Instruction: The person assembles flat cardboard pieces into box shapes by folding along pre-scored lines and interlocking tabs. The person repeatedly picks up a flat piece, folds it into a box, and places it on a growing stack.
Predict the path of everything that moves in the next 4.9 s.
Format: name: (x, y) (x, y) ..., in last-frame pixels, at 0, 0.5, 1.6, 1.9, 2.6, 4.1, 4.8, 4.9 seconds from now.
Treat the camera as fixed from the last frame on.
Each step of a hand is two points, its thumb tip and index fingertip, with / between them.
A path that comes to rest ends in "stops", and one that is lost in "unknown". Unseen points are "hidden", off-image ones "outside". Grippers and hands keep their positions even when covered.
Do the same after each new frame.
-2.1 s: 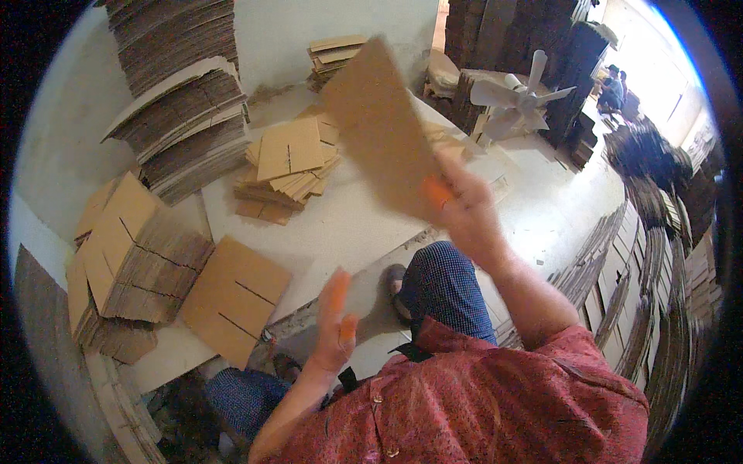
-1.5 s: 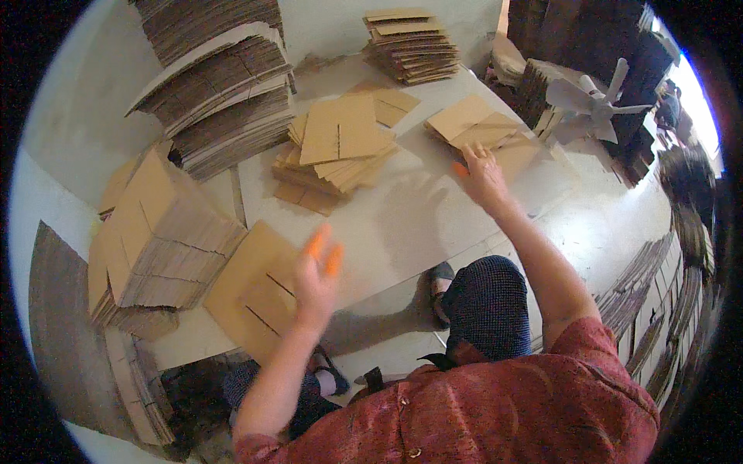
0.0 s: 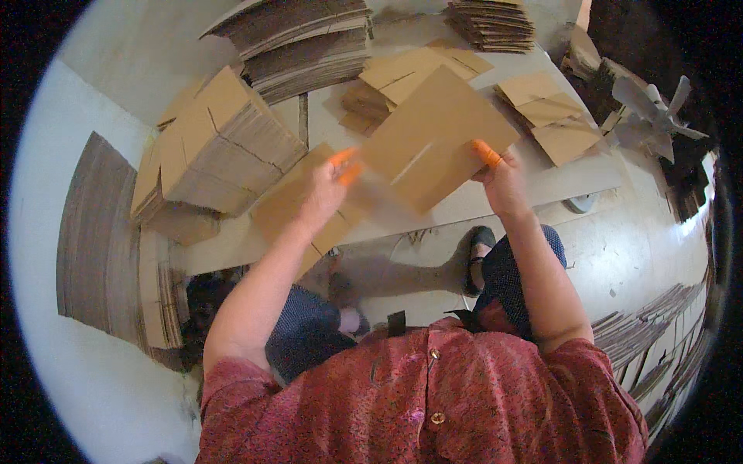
single-slot cardboard sheet: (438, 137) (440, 151) (408, 177) (393, 161) (408, 149) (408, 136) (539, 14) (538, 42)
double-slot cardboard sheet: (296, 206) (311, 203) (369, 213) (351, 190) (361, 179) (387, 175) (560, 42) (558, 68)
single-slot cardboard sheet: (401, 72) (401, 72) (401, 72) (401, 72) (436, 45) (404, 195) (593, 84) (588, 101)
left hand: (363, 168)/(357, 154) (323, 231)/(315, 225) (336, 214)/(352, 182) (355, 234)/(351, 220) (357, 228)/(355, 222) (415, 246)/(381, 184) (439, 243)/(434, 212) (439, 240)/(436, 213)
right hand: (482, 147)/(473, 136) (468, 173)/(463, 170) (424, 181)/(437, 190) (428, 146)/(427, 140) (492, 47)/(489, 47) (451, 137)/(465, 103) (569, 95)/(556, 57) (562, 106)/(548, 72)

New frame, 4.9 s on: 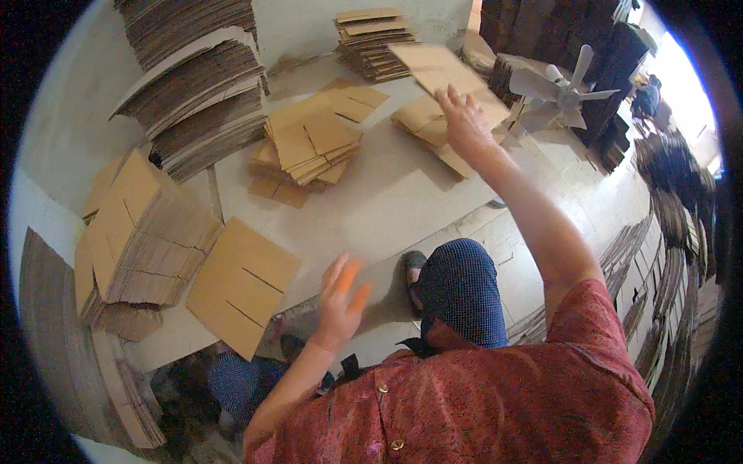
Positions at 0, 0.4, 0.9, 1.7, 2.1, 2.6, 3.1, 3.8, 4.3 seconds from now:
single-slot cardboard sheet: (427, 65) (431, 111) stops
double-slot cardboard sheet: (450, 85) (449, 126) (443, 129) stops
single-slot cardboard sheet: (485, 109) (478, 142) (464, 154) stops
single-slot cardboard sheet: (308, 132) (308, 132) (306, 135) (363, 206) (331, 199) (309, 198) (293, 214) (324, 233) (333, 233)
double-slot cardboard sheet: (243, 287) (243, 287) (243, 287) (240, 279) (254, 273) (274, 290) (267, 293) (285, 267) (307, 250)
single-slot cardboard sheet: hidden hidden hidden (286, 149) (286, 149) (286, 149) (286, 149) (286, 149) (308, 137)
left hand: (368, 285)/(357, 262) (320, 214)/(301, 182) (309, 174)/(303, 166) (261, 309)/(246, 303) (242, 263)/(239, 270) (273, 252)/(276, 254) (204, 306)/(255, 269) (296, 307)/(286, 290) (307, 315)/(297, 290)
right hand: (460, 121)/(441, 91) (435, 170)/(437, 145) (379, 169)/(374, 166) (388, 207)/(382, 204) (372, 243)/(365, 235) (354, 234)/(362, 244) (322, 230)/(342, 236) (337, 247)/(356, 247) (321, 132)/(351, 116)

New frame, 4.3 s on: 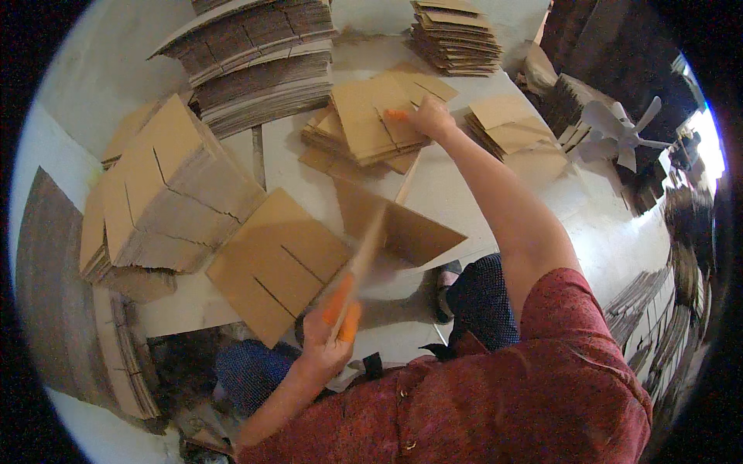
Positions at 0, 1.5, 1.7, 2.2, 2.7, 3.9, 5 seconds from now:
single-slot cardboard sheet: (406, 229) hidden hidden (362, 155) (420, 198) (524, 74) (516, 118)
double-slot cardboard sheet: (371, 241) (361, 289) (369, 284) (364, 287) (374, 252) (539, 102) (529, 140)
single-slot cardboard sheet: (377, 116) (457, 168) (469, 170) (408, 225) (387, 241) (564, 137) (542, 167)
single-slot cardboard sheet: hidden hidden hidden (388, 120) (388, 120) (388, 120) (372, 115)
left hand: (354, 311)/(349, 283) (366, 291)/(359, 266) (370, 291)/(365, 265) (371, 286)/(366, 273) (379, 285)/(370, 270) (429, 317)/(425, 286) (376, 127)/(374, 122)
right hand: (391, 114)/(422, 104) (473, 262)/(481, 254) (478, 266)/(486, 257) (436, 274)/(442, 271) (426, 281)/(422, 274) (524, 128)/(532, 104) (451, 174)/(442, 178)

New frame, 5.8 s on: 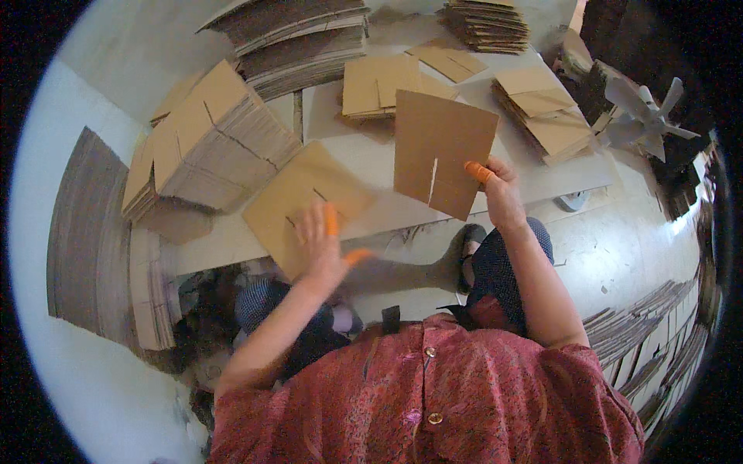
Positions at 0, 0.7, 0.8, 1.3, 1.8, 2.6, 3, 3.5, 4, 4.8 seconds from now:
single-slot cardboard sheet: (441, 153) (437, 143) (422, 139) (386, 168) (384, 156) (365, 160) (377, 177) (405, 204) hidden hidden
double-slot cardboard sheet: (308, 206) (321, 196) (323, 197) (351, 202) (360, 202) (360, 205) (397, 228) (388, 203) (392, 203) (407, 209)
single-slot cardboard sheet: (377, 84) (377, 84) (377, 84) (377, 84) (381, 81) (443, 27) (370, 89) (415, 88) (459, 100) (416, 169)
left hand: (354, 244)/(330, 204) (315, 195)/(312, 197) (325, 191)/(323, 191) (347, 171)/(354, 172) (344, 178)/(349, 178) (340, 179)/(346, 180) (279, 197)/(351, 181) (368, 242)/(365, 243) (375, 238)/(373, 228) (389, 240)/(389, 225)
right hand: (471, 163)/(463, 159) (460, 186)/(455, 175) (447, 186)/(440, 177) (408, 193)/(412, 192) (397, 96)/(432, 70) (486, 45)/(478, 44) (429, 167)/(429, 144) (465, 172)/(465, 145) (471, 195)/(472, 183) (454, 209)/(448, 199)

